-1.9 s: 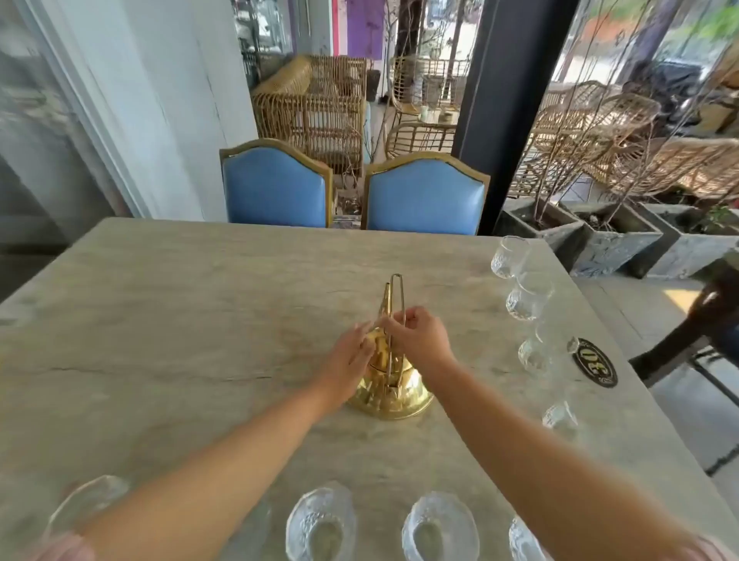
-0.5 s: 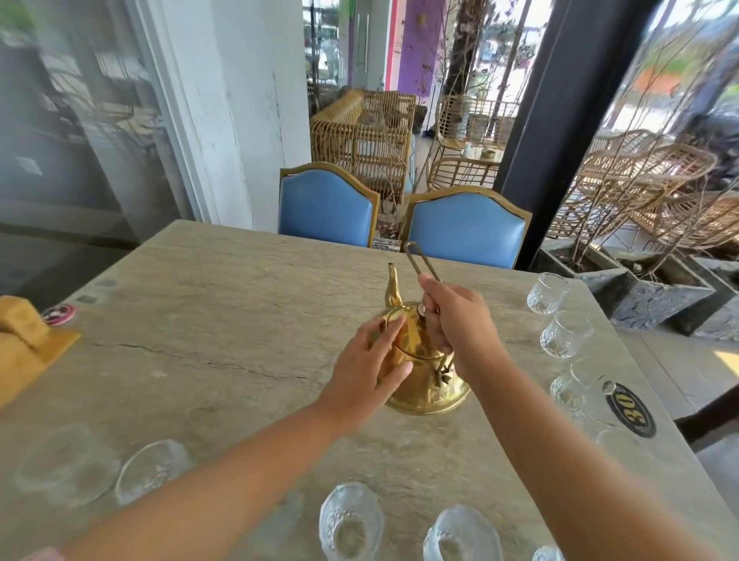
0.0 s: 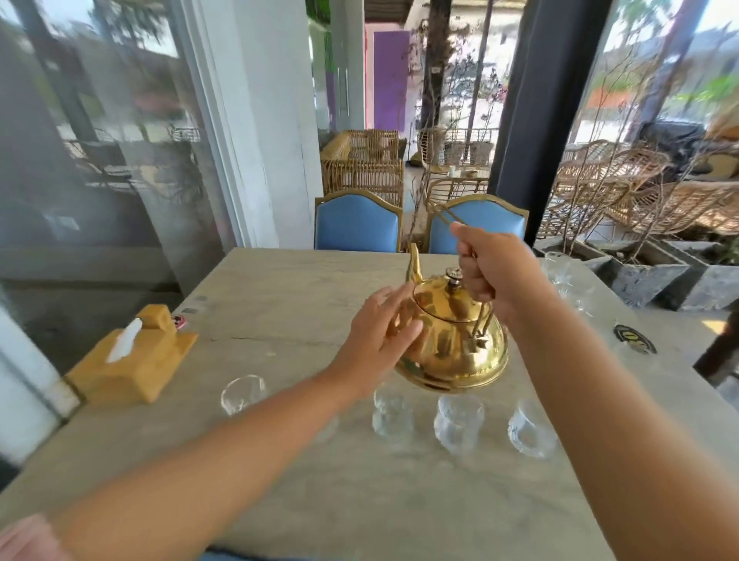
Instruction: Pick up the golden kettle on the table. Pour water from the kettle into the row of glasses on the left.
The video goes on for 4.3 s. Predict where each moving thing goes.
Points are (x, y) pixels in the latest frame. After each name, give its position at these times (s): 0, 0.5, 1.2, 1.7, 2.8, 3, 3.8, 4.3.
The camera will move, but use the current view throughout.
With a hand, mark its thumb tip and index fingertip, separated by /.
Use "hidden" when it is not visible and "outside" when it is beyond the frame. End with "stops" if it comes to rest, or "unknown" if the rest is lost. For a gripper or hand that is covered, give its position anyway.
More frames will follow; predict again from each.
golden kettle: (451, 337) (375, 447) (223, 462) (209, 467) (221, 477) stops
left hand: (421, 320)/(417, 283) (337, 385)/(329, 347) (232, 409)/(250, 374) (214, 431)/(246, 395) (221, 433)/(234, 403) (220, 433)/(234, 404) (214, 430)/(238, 404) (212, 428)/(238, 402)
right hand: (454, 233)/(469, 251) (363, 312)/(384, 348) (227, 342)/(226, 376) (211, 358)/(207, 386) (203, 364)/(211, 385) (204, 363)/(210, 384) (202, 360)/(210, 378) (201, 359)/(207, 378)

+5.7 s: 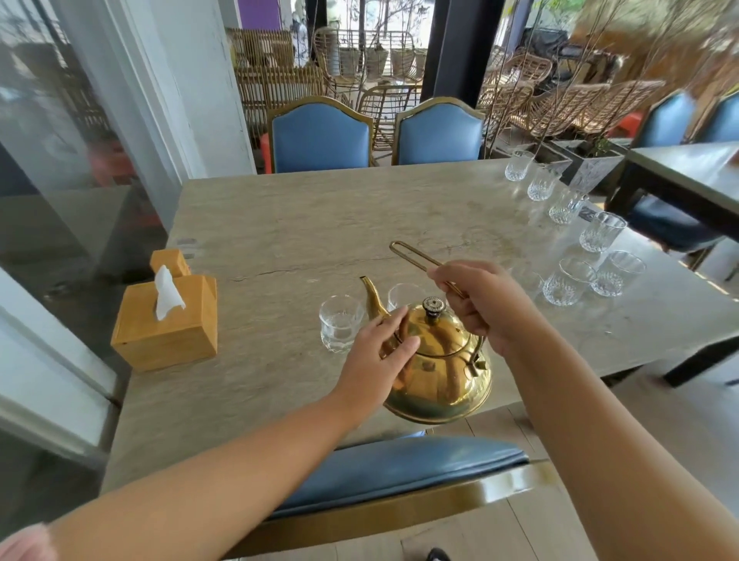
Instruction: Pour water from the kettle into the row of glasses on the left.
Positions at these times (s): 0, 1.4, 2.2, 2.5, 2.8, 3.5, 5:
golden kettle: (435, 367) (528, 341) (515, 341) (514, 341) (513, 341) (511, 342) (539, 356)
left hand: (420, 334)/(410, 300) (500, 318)/(491, 289) (481, 315)/(471, 293) (481, 312)/(470, 292) (481, 311)/(471, 291) (480, 313)/(470, 294) (518, 328)/(503, 296)
right hand: (429, 273)/(447, 289) (486, 259)/(499, 275) (459, 257)/(469, 274) (457, 256)/(465, 272) (457, 256)/(462, 272) (455, 258)/(459, 275) (537, 268)/(556, 285)

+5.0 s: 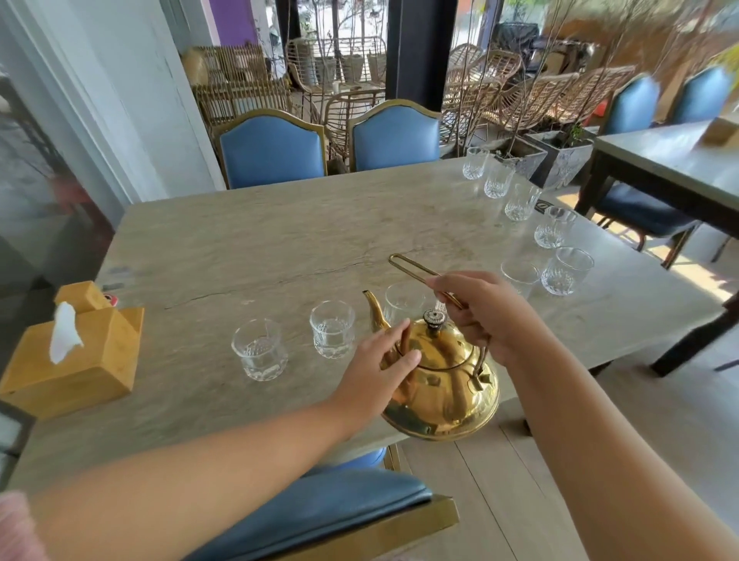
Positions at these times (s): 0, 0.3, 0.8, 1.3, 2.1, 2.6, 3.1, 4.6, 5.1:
golden kettle: (439, 379) (490, 369) (559, 350) (529, 338) (506, 334) (504, 335) (505, 333) (502, 343) (538, 342)
left hand: (421, 348)/(412, 312) (466, 340)/(454, 304) (532, 322)/(507, 290) (506, 311)/(491, 286) (471, 308)/(461, 288) (470, 307)/(460, 287) (469, 307)/(462, 287) (478, 319)/(467, 291) (512, 316)/(496, 284)
right hand: (428, 282)/(446, 301) (476, 271)/(497, 291) (532, 256)/(554, 271) (495, 257)/(504, 266) (454, 252)/(454, 265) (450, 254)/(451, 265) (447, 255)/(448, 265) (469, 264)/(478, 276) (521, 258)/(549, 269)

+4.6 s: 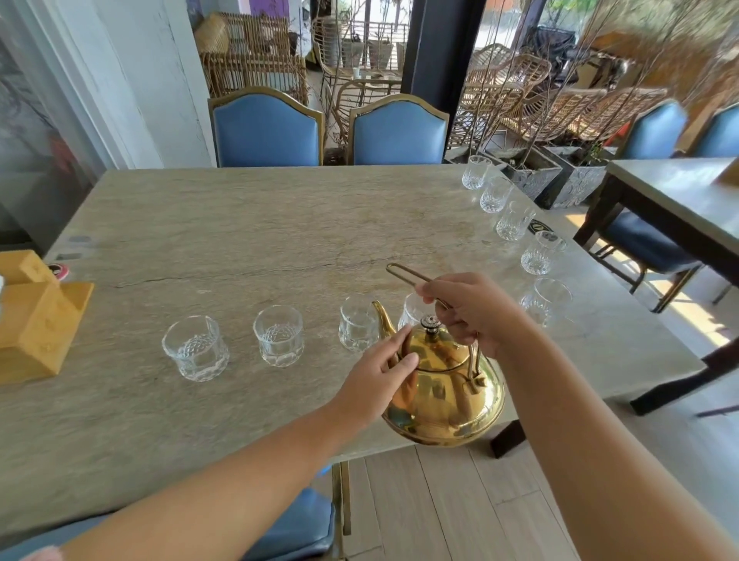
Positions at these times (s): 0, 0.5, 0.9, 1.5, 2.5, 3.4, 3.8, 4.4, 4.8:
golden kettle: (441, 385) (477, 392) (544, 379) (535, 368) (529, 365) (530, 362) (530, 364) (523, 365) (516, 368)
left hand: (422, 353)/(419, 319) (457, 356)/(449, 317) (513, 347)/(499, 311) (500, 341)/(491, 311) (498, 331)/(488, 307) (496, 330)/(486, 306) (494, 331)/(485, 306) (490, 332)/(485, 308) (485, 337)/(483, 312)
right hand: (417, 293)/(425, 308) (473, 296)/(498, 315) (531, 284)/(551, 301) (495, 280)/(492, 294) (474, 275)/(470, 289) (472, 273)/(467, 288) (470, 272)/(466, 288) (467, 272)/(461, 288) (473, 276)/(468, 290)

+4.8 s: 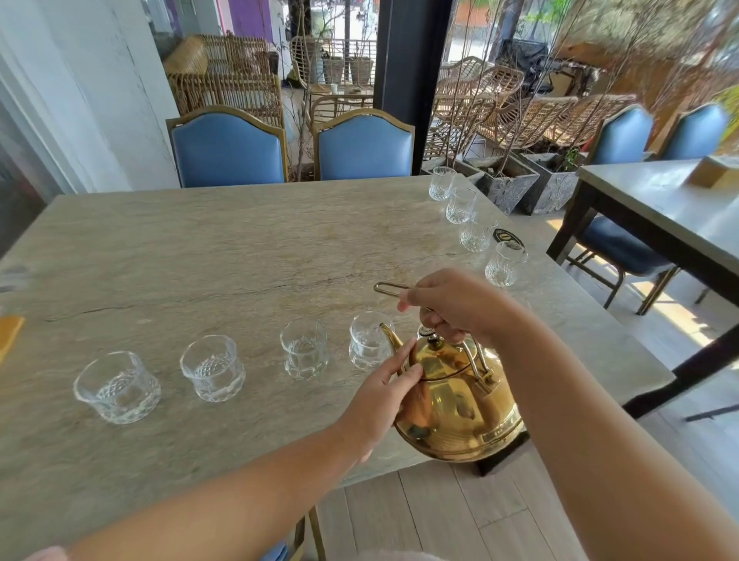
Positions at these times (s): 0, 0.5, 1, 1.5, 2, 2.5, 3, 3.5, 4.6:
golden kettle: (453, 398) (472, 412) (574, 410) (608, 392) (579, 366) (576, 359) (572, 357) stops
left hand: (421, 365)/(422, 335) (449, 376)/(442, 341) (539, 376)/(517, 336) (566, 358)/(539, 321) (555, 337)/(525, 310) (541, 331)/(527, 306) (535, 331)/(518, 307) stops
right hand: (402, 299)/(401, 314) (450, 309)/(466, 330) (549, 309)/(573, 331) (560, 304)/(587, 324) (516, 286)/(531, 299) (506, 282)/(533, 289) (502, 282)/(530, 284) (501, 281)/(528, 286) (498, 282)/(513, 292)

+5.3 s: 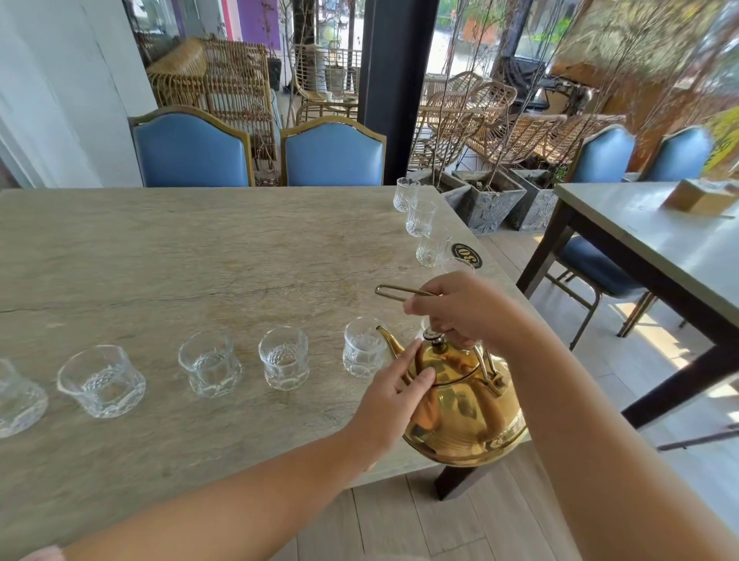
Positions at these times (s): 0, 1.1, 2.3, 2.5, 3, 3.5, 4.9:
golden kettle: (458, 401) (635, 426) (581, 337) (579, 330) (571, 323) (569, 323) (566, 331)
left hand: (435, 367)/(426, 331) (621, 402)/(571, 356) (561, 343)/(540, 305) (558, 334)/(536, 299) (551, 328)/(527, 295) (548, 328)/(526, 293) (544, 335)/(525, 302)
right hand: (402, 308)/(420, 323) (606, 319)/(626, 350) (513, 265)/(525, 289) (507, 261)/(520, 285) (500, 258)/(511, 281) (495, 260)/(507, 282) (493, 266)/(503, 289)

